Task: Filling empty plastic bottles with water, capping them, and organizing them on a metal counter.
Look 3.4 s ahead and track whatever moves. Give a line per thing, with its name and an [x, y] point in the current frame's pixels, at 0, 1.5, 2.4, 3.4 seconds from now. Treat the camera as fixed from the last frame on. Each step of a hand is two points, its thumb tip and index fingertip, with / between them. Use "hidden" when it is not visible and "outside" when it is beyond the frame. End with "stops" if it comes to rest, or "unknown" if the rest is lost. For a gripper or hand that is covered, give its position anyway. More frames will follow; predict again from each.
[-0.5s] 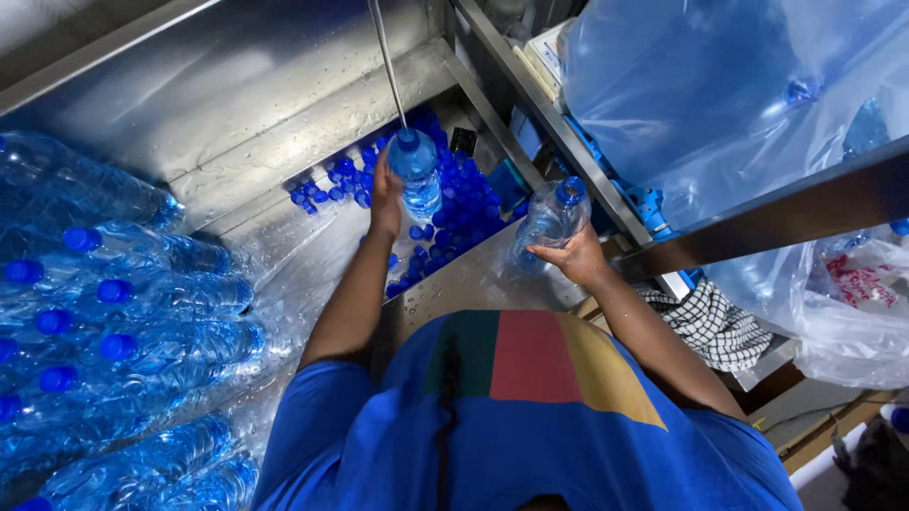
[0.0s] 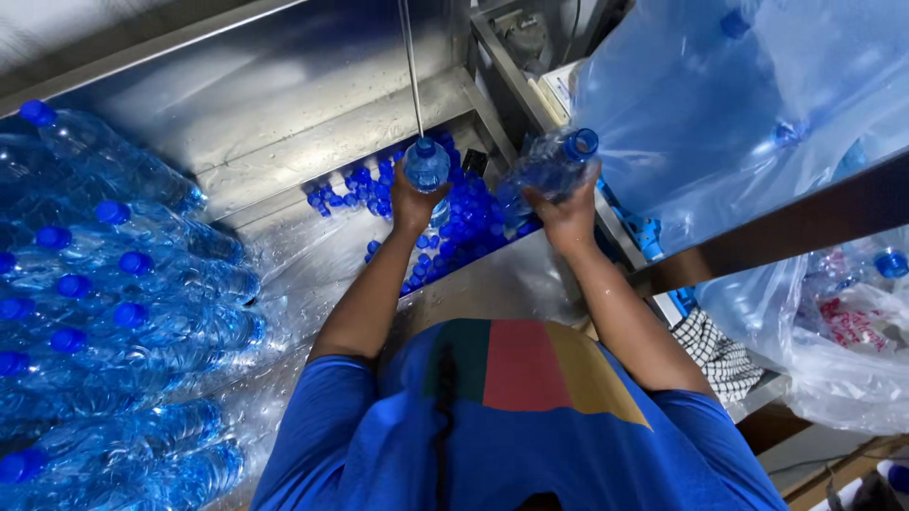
clear blue plastic bottle: [428, 176] [338, 298] [357, 303] [439, 283]
clear blue plastic bottle: [548, 173] [423, 185] stops
left hand: [449, 186]/[410, 157] [372, 299]/[312, 281] [379, 316]/[335, 279] [462, 306]/[432, 258]
right hand: [527, 188]/[574, 149] [419, 255]/[422, 242] [400, 223]/[393, 221] [435, 266]/[449, 250]

